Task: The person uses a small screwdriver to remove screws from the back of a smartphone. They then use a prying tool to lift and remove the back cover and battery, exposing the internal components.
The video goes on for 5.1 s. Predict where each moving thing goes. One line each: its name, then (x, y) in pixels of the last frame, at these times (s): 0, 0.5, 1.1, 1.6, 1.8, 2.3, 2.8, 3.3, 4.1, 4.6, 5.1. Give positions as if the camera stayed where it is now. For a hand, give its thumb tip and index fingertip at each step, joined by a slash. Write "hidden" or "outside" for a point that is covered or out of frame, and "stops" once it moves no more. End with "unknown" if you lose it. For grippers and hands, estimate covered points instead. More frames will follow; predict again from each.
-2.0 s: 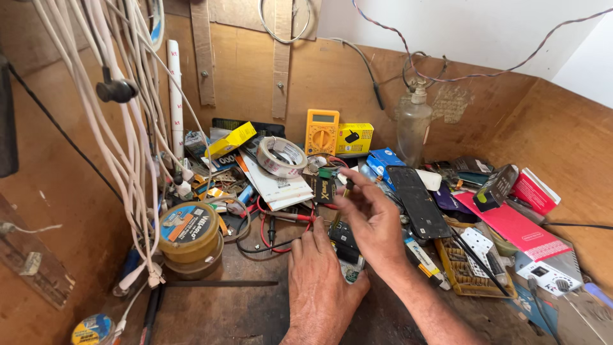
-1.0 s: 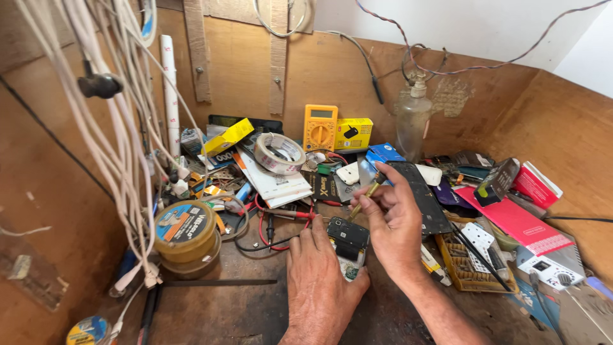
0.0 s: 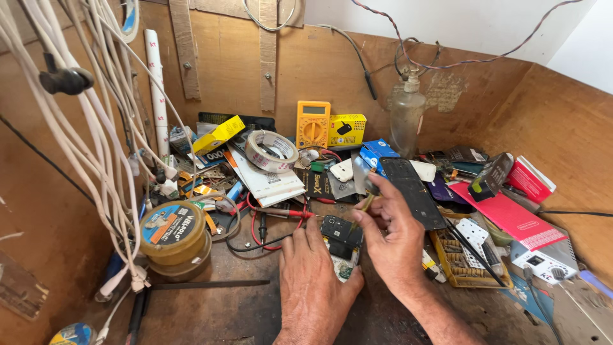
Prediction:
small brass-colored screwdriver: (367, 204) (382, 195) (363, 189) (351, 187) (345, 187) (351, 186) (347, 187) (340, 187) (386, 178) (396, 172) (399, 178)
opened smartphone with exposed battery: (341, 249) (342, 251) (342, 249) (342, 252) (341, 251) (341, 252) (341, 253) (341, 253) (342, 249) (330, 271) (330, 258)
left hand: (358, 274)/(311, 214) (356, 276)/(315, 221) (356, 277)/(319, 237) (356, 278)/(319, 240) (357, 276)/(320, 237) (356, 279)/(316, 233) (356, 278)/(316, 233) (357, 277)/(317, 233) (352, 273)/(316, 233) (340, 261)/(315, 239) (329, 237)/(331, 213)
right hand: (357, 214)/(372, 176) (372, 201)/(397, 164) (353, 197)/(371, 162) (343, 193)/(360, 159) (336, 193)/(351, 157) (341, 192)/(358, 159) (336, 194)/(353, 161) (328, 196)/(341, 161) (379, 181)/(408, 153) (390, 177)/(410, 157) (391, 180)/(411, 163)

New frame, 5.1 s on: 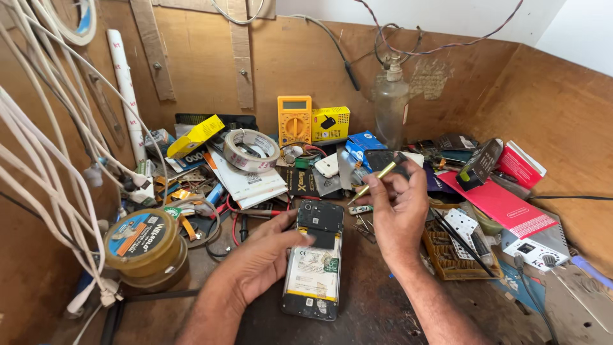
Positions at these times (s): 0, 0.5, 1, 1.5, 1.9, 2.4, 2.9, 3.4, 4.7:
small brass-colored screwdriver: (381, 174) (366, 182) (358, 185) (351, 189) (352, 185) (346, 189) (348, 185) (346, 190) (344, 179)
right hand: (373, 177)/(393, 158) (355, 188)/(381, 153) (350, 191)/(372, 156) (339, 197)/(357, 159) (340, 189)/(356, 158) (347, 179)/(351, 161) (350, 182)/(355, 156) (345, 177)/(353, 155) (334, 189)/(352, 150)

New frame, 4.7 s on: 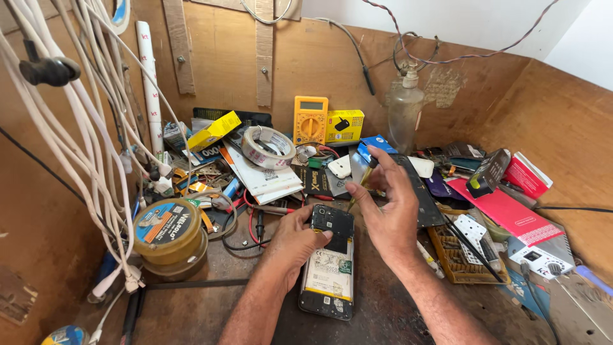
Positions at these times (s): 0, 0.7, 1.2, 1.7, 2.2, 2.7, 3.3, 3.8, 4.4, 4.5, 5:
small brass-colored screwdriver: (364, 178) (381, 178) (346, 173) (350, 174) (345, 176) (336, 176) stops
right hand: (352, 188)/(374, 150) (375, 184)/(397, 147) (338, 180)/(357, 142) (343, 180)/(363, 146) (336, 182)/(356, 147) (323, 184)/(337, 147) (333, 171)/(338, 143) (326, 171)/(331, 144) (333, 164)/(337, 143) (337, 168)/(339, 141) (328, 169)/(337, 140)

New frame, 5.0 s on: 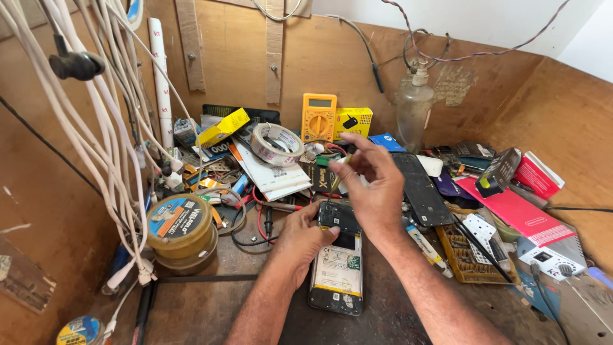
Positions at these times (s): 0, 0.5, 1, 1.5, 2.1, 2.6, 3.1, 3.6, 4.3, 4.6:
small brass-colored screwdriver: (340, 174) (355, 170) (344, 178) (340, 179) (339, 180) (336, 180) (338, 179) stops
right hand: (336, 166)/(346, 137) (349, 173)/(371, 135) (337, 186)/(355, 150) (326, 190)/(342, 151) (333, 180)/(345, 151) (337, 173)/(341, 155) (341, 177)/(347, 146) (332, 173)/(343, 147) (334, 178)/(348, 144) (341, 178)/(341, 157)

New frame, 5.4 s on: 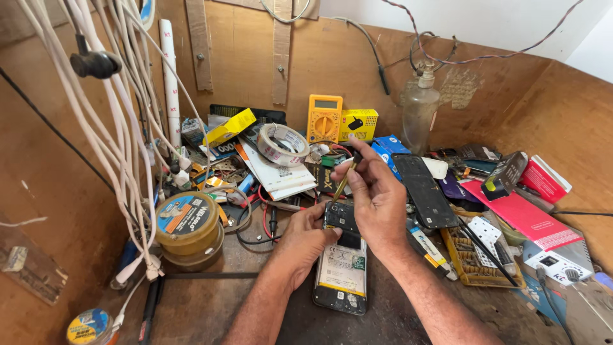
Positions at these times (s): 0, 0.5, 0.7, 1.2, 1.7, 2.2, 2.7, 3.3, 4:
small brass-colored screwdriver: (345, 179) (346, 173) (345, 179) (344, 179) (346, 173) (347, 174) (345, 180) (360, 176) (402, 191)
right hand: (344, 173)/(346, 147) (333, 179)/(349, 145) (342, 176)/(352, 145) (346, 176)/(345, 156) (337, 181)/(352, 147) (335, 177)/(348, 146) (342, 172)/(348, 143) (353, 179)/(371, 143) (392, 194)/(418, 160)

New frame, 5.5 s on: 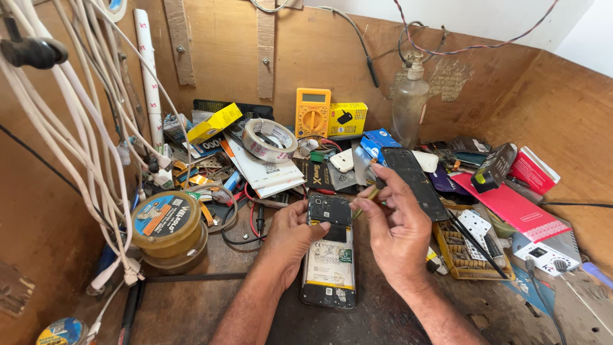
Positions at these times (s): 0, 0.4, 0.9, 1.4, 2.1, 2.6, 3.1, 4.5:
right hand: (361, 201)/(376, 165) (359, 194)/(368, 192) (357, 200)/(373, 166) (365, 203)/(376, 175) (360, 206)/(377, 169) (371, 198)/(383, 165) (367, 193)/(374, 166) (373, 191)/(376, 164)

